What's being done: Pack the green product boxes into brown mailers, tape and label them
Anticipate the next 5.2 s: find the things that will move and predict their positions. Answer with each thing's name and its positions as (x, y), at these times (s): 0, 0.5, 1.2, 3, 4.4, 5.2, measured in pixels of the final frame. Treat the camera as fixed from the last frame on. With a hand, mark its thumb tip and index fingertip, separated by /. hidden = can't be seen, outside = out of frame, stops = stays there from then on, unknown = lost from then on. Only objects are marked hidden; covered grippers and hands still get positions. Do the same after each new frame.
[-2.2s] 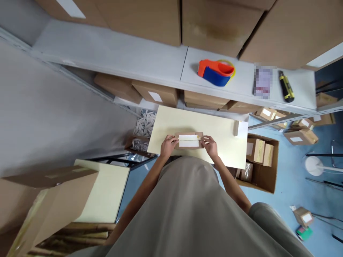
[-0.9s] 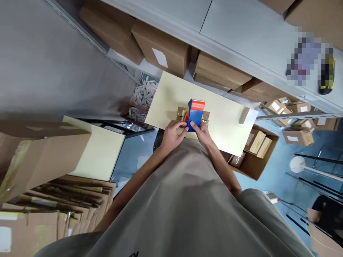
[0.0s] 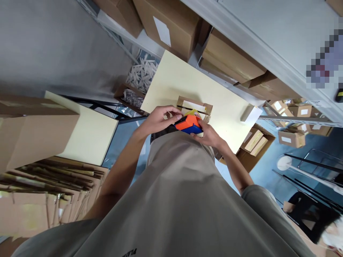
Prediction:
orange and blue tape dispenser: (190, 124) (191, 125) (200, 112) hidden (222, 120) (207, 132)
left hand: (184, 117)/(182, 116) (181, 114)/(179, 116) (173, 102)/(171, 105) (180, 104)/(177, 104) (173, 115)/(172, 113) (203, 146)/(203, 146)
right hand: (190, 134)/(193, 126) (188, 130)/(197, 129) (194, 115)/(200, 117) unknown

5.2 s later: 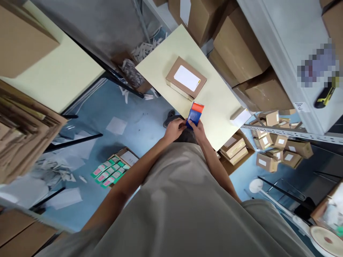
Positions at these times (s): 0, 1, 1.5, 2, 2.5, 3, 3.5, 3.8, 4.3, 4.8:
small brown mailer box: (186, 79) (186, 79) (186, 79) (186, 79) (186, 79) (188, 71) (188, 74) (187, 73) (190, 74) (191, 78)
orange and blue tape dispenser: (195, 114) (190, 135) (200, 133) (206, 112) (204, 111) (190, 113) (207, 113) (204, 99) (180, 100) (204, 116)
left hand: (187, 127)/(187, 126) (185, 128)/(183, 128) (178, 116)/(175, 117) (178, 94)/(175, 98) (179, 87)/(177, 88) (185, 83)/(175, 73) (184, 84)/(176, 71) (181, 83)/(176, 69) (200, 82)/(188, 62) (199, 87)/(196, 68)
right hand: (189, 119)/(189, 119) (190, 143)/(193, 137) (199, 137)/(201, 131) (200, 116)/(207, 113) (198, 113)/(203, 114) (185, 117)/(189, 116) (201, 115)/(205, 114) (200, 103)/(203, 98) (179, 104)/(175, 102) (201, 119)/(203, 117)

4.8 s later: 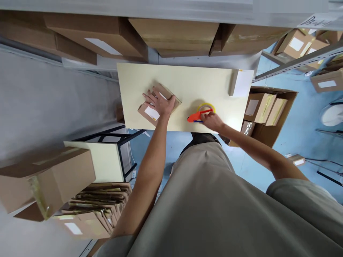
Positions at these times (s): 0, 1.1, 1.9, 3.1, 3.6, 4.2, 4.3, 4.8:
small brown mailer box: (158, 105) (153, 111) (149, 118) (144, 118) (144, 118) (153, 112) stops
orange and blue tape dispenser: (202, 114) (196, 111) (185, 99) outside outside outside outside outside
left hand: (173, 96)/(156, 83) (172, 125)/(174, 114) (180, 117)/(174, 102) outside outside (157, 124)/(153, 126) (158, 124)/(158, 128) (153, 112)/(131, 106)
right hand: (200, 120)/(202, 114) (194, 119)/(194, 110) (182, 103)/(189, 103) outside outside (177, 123)/(177, 117) (175, 124)/(174, 116) (171, 115)/(173, 112)

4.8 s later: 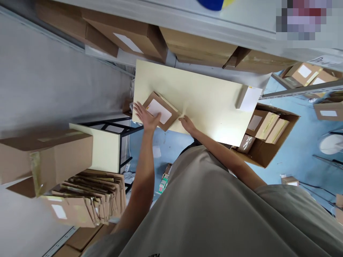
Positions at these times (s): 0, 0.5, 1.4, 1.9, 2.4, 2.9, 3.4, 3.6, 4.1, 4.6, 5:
small brown mailer box: (160, 111) (187, 110) (199, 112) stops
white adhesive label: hidden hidden hidden hidden (247, 97) (250, 113) (248, 116) (245, 119) (229, 125) (218, 130) (202, 136)
left hand: (162, 111)/(143, 102) (171, 107)/(172, 111) (190, 124)/(185, 112) (183, 119)/(174, 101) (207, 119)/(212, 100) (229, 124)/(239, 106) (231, 123)/(240, 106) (232, 121)/(240, 106) (216, 119)/(222, 126) (203, 137)/(202, 134) (198, 141)/(197, 139)
right hand: (178, 117)/(180, 114) (208, 111)/(202, 107) (212, 124)/(211, 113) (231, 112)/(231, 100) (247, 94)/(248, 86) (251, 121)/(243, 120) (247, 127)/(240, 125) (241, 137)/(238, 136) (234, 115)/(237, 115) (222, 121)/(227, 116) (203, 131)/(206, 130)

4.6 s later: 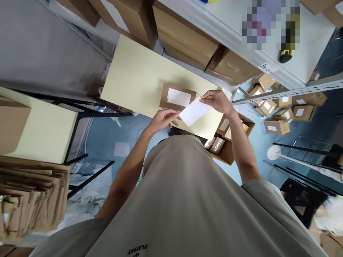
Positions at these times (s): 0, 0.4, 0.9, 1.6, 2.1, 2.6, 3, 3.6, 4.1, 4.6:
white adhesive label: (195, 111) (179, 117) (171, 113) (164, 111) (185, 100) (185, 91) (175, 101) (175, 119) (175, 106) (178, 99)
white label backing paper: hidden hidden hidden (157, 103) (34, 40) hidden hidden hidden hidden hidden
left hand: (180, 114)/(180, 116) (175, 119)/(174, 120) (170, 121)/(170, 122) (157, 112)/(157, 112) (71, 64)/(48, 43) (149, 82)/(148, 84) (171, 107)/(167, 110) (167, 120)/(159, 109) (166, 104)/(162, 109) (169, 97)/(167, 98)
right hand: (198, 101)/(203, 101) (180, 111)/(183, 113) (165, 119)/(171, 121) (167, 107)/(169, 110) (188, 98)/(191, 103) (186, 102)/(187, 106) (172, 117)/(170, 117) (178, 118)/(175, 121) (185, 102)/(188, 110) (188, 99)/(188, 103)

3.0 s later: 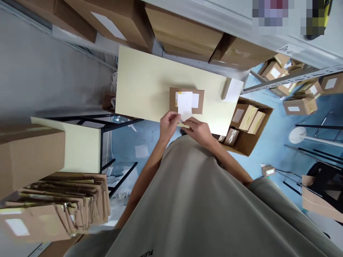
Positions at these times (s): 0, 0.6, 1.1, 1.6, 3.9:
small brown mailer box: (186, 101) (186, 101) (186, 101) (186, 101) (202, 142)
white adhesive label: (185, 106) (188, 124) (185, 110) (186, 100) (200, 142)
left hand: (181, 113)/(179, 116) (180, 126)/(170, 116) (176, 110)/(172, 115) (177, 100)/(175, 102) (196, 146)/(190, 138)
right hand: (185, 123)/(182, 123) (190, 123)/(188, 126) (195, 105)/(198, 112) (196, 98)/(197, 102) (212, 146)/(211, 140)

